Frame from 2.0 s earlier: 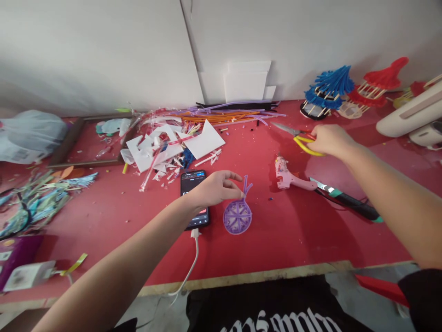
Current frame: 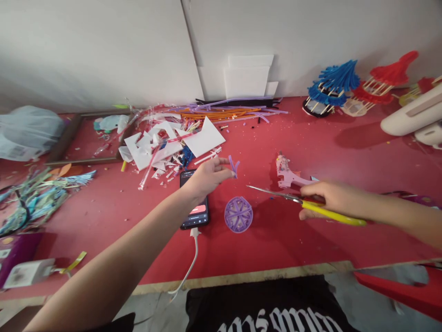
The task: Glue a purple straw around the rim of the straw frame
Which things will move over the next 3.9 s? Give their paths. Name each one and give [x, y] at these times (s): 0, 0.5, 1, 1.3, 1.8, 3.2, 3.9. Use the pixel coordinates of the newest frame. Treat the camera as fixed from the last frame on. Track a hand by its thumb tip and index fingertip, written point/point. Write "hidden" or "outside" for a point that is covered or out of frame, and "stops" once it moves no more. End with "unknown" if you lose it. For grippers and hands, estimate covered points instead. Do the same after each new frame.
scissors with red and yellow handles: [307, 203] [314, 153] [305, 155] stops
short purple straw end piece: [234, 168] [179, 142] hidden hidden hidden hidden hidden
left hand: [234, 174]/[233, 166] [190, 140]/[186, 142] [251, 234]/[228, 200] [243, 228]/[228, 201] [242, 228]/[230, 202] [242, 230]/[244, 205] [246, 231]/[244, 199]
right hand: [297, 219]/[317, 209] [305, 159]/[326, 158] [272, 197]/[266, 190] [252, 212]/[247, 200] [252, 214]/[247, 200] [261, 238]/[251, 217] [260, 227]/[252, 206]

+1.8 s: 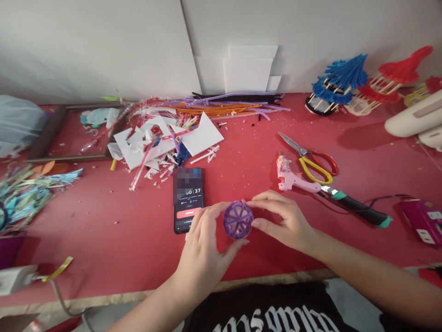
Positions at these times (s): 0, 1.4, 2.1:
left hand: [240, 235]/[228, 208] [241, 238]/[244, 212] [245, 240]/[244, 206]
right hand: [252, 222]/[247, 206] [261, 248]/[251, 225] [260, 236]/[252, 212]

